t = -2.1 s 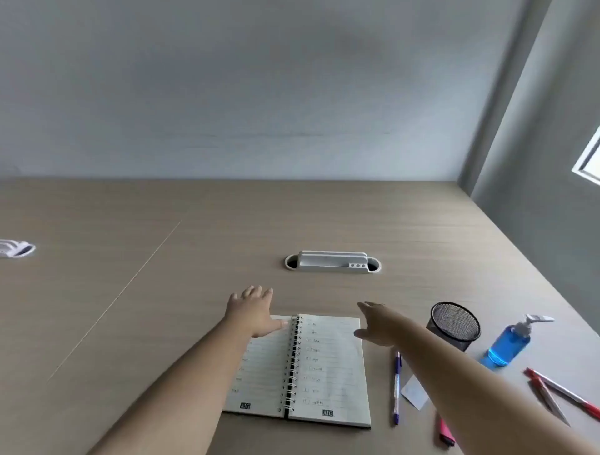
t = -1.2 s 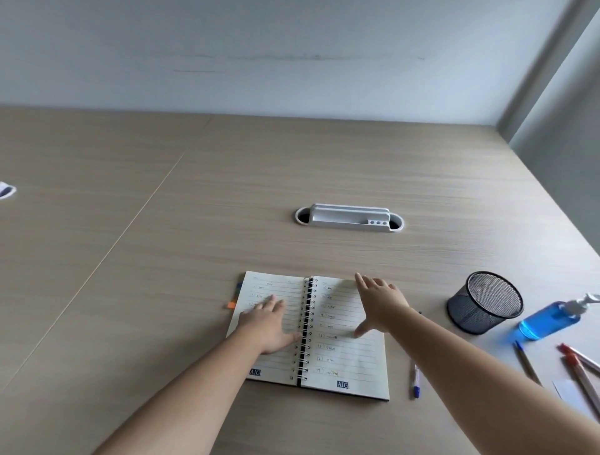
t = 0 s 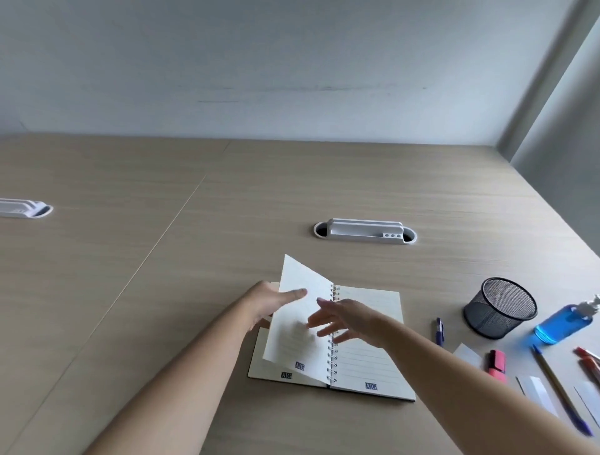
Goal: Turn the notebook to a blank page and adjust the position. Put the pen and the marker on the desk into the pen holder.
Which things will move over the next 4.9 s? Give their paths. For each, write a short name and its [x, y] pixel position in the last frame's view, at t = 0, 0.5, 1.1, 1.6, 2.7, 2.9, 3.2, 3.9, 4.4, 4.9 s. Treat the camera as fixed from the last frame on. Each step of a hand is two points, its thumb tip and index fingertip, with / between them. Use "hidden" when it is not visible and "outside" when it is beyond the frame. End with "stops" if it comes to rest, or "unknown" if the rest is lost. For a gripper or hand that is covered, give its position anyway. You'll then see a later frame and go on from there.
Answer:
spiral notebook: [333, 336] [329, 337] [329, 336] [329, 336] [331, 271] stops
blue and white ballpoint pen: [440, 336] [440, 336] [440, 336] [440, 336] [440, 336] [440, 336] [440, 336] [454, 356] [507, 249] [508, 287]
pink highlighter: [497, 369] [497, 369] [497, 369] [497, 369] [497, 369] [497, 369] [497, 369] [505, 382] [582, 281] [519, 301]
left hand: [306, 288]/[294, 301] [265, 329]/[256, 326] [316, 370]/[321, 295] [313, 384]/[301, 322] [307, 302]/[296, 267] [317, 302]/[310, 267] [402, 313]/[393, 307] [437, 359]/[433, 365] [489, 270]/[492, 269] [497, 282]/[495, 286]
right hand: [317, 301]/[308, 325] [356, 364]/[362, 304] [356, 360]/[360, 300] [358, 399]/[365, 340] [366, 306]/[377, 268] [383, 298]/[391, 275] [489, 320]/[492, 329] [490, 363]/[514, 375] [580, 269]/[584, 282] [516, 293]/[531, 303]

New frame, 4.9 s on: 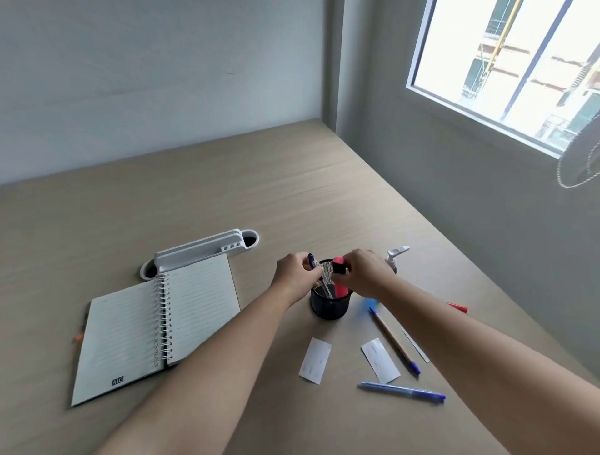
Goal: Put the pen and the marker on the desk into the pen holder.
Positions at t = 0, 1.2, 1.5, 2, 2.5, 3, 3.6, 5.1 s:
pink highlighter: [340, 279] [326, 273] stops
translucent blue pen: [402, 391] [410, 391] [368, 370] [302, 251] [316, 280] [315, 277] [315, 277] hidden
tan pen with blue cap: [394, 341] [395, 341] [411, 329] [354, 248] [335, 279] [262, 230] stops
orange-capped marker: [427, 324] [427, 324] [427, 324] [427, 324] [427, 324] [427, 324] [436, 332] [318, 278]
red-capped marker: [457, 308] [457, 308] [457, 308] [457, 308] [457, 308] [457, 308] [454, 300] [343, 276]
left hand: [317, 268]/[318, 272] [385, 385]/[375, 375] [356, 389]/[358, 390] [318, 261]/[317, 266] [315, 282]/[311, 271] [395, 284]/[395, 279] [444, 334]/[444, 332] [320, 275]/[315, 269]
right hand: [334, 274]/[347, 278] [407, 353]/[415, 353] [429, 327]/[436, 329] [358, 226]/[361, 231] [338, 271]/[337, 269] [455, 284]/[447, 288] [458, 312]/[458, 305] [338, 271]/[334, 263]

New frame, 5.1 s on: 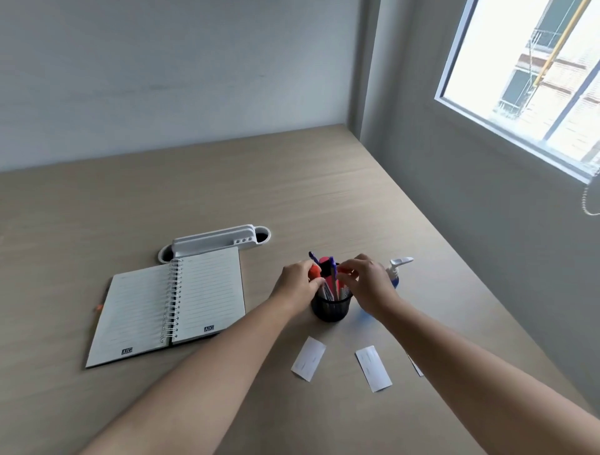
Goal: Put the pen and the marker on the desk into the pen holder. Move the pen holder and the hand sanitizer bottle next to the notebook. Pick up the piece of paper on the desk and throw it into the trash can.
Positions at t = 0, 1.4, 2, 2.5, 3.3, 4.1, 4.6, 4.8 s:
orange-capped marker: [319, 279] [253, 234] stops
red-capped marker: [341, 279] [278, 230] stops
black mesh pen holder: [331, 296] [275, 258] [267, 246] stops
blue hand sanitizer pump bottle: [393, 278] [393, 278] [393, 278] [393, 278] [360, 262] [312, 235] stops
left hand: [321, 277]/[318, 270] [257, 256]/[255, 253] [246, 236]/[241, 238] [314, 293]/[314, 295] [366, 238]/[367, 235] [312, 219]/[307, 204] [310, 375]/[321, 327] [310, 377]/[319, 341]
right hand: [339, 275]/[337, 267] [288, 248]/[292, 250] [282, 231]/[284, 235] [367, 317]/[370, 320] [359, 270]/[357, 251] [327, 246]/[328, 229] [379, 391]/[353, 334] [382, 395]/[360, 343]

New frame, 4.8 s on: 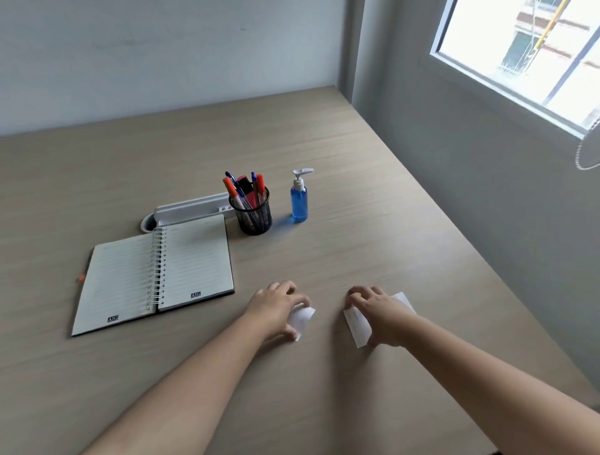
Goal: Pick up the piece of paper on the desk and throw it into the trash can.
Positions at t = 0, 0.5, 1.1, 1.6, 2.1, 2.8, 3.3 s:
small white paper slip: [301, 322] [314, 303] [335, 300] [330, 310] [378, 342] outside outside
small white paper slip: [358, 326] [359, 311] [356, 312] [349, 320] [400, 359] outside outside
small white paper slip: [403, 302] [403, 302] [403, 302] [405, 317] [485, 402] outside outside
left hand: [298, 337]/[307, 303] [305, 302]/[318, 304] [345, 318]/[344, 304] [340, 329]/[340, 315] [381, 367]/[389, 354] outside outside
right hand: [369, 351]/[347, 304] [359, 310]/[361, 307] [417, 327]/[395, 285] [411, 330]/[400, 300] [478, 395]/[484, 401] outside outside

